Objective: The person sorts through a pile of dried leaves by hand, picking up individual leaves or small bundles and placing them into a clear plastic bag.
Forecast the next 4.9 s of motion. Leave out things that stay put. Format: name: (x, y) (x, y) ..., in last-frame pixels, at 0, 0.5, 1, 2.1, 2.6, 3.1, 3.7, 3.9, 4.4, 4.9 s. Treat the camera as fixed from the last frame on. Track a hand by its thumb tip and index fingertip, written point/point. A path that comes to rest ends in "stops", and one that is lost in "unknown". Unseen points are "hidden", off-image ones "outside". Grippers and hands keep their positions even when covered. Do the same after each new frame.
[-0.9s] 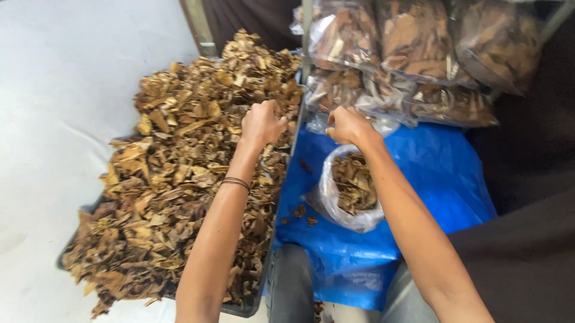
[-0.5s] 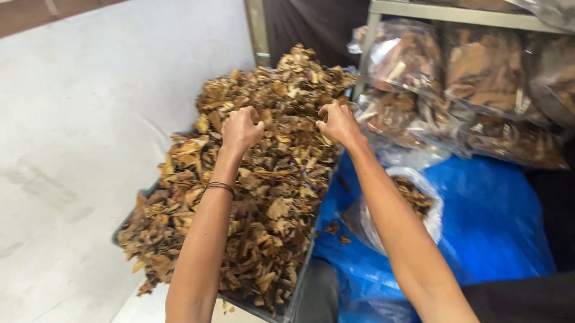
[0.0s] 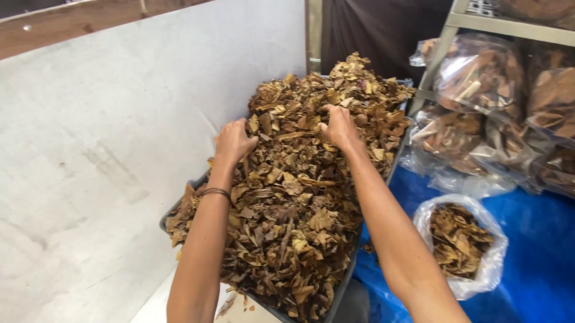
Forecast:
small bunch of dried brown leaves: hidden hidden (245, 146) (249, 149) (257, 155) (297, 137) (428, 156) (460, 181) (459, 218) (468, 217)
left hand: (256, 140)/(249, 133) (250, 164)/(241, 149) (246, 157)/(244, 154) (247, 150)/(246, 145) (249, 150)/(247, 148) (290, 136)/(290, 134) (416, 155)/(422, 149) (452, 178)/(457, 172) (451, 223)/(450, 223) (452, 225)/(444, 213)
right hand: (322, 125)/(324, 110) (300, 131)/(308, 111) (303, 141)/(302, 137) (262, 183)/(251, 161) (269, 173)/(268, 168) (310, 142)/(309, 136) (440, 167)/(440, 157) (469, 190)/(472, 180) (465, 231)/(469, 223) (479, 233)/(481, 226)

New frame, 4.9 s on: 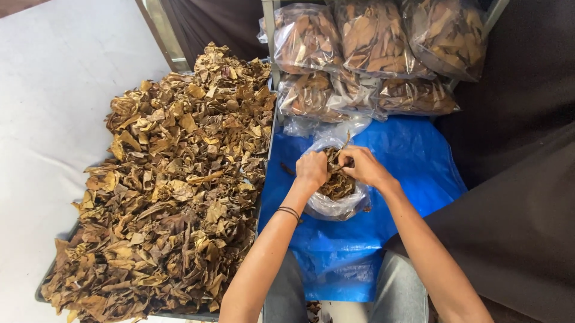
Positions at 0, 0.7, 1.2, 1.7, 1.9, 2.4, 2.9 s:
small bunch of dried brown leaves: (334, 161) (331, 166) (323, 163) (326, 167) (323, 170) (316, 173) hidden
left hand: (328, 173)/(320, 166) (320, 167)/(316, 160) (308, 165)/(310, 153) (311, 163)/(303, 156) (307, 161)/(303, 157) (305, 159)/(303, 157) (299, 165)/(305, 163)
right hand: (343, 171)/(342, 165) (344, 172)/(342, 164) (345, 167)/(339, 166) (330, 156)/(328, 153) (331, 165)/(327, 165) (320, 179)/(325, 180) (321, 171)/(319, 176)

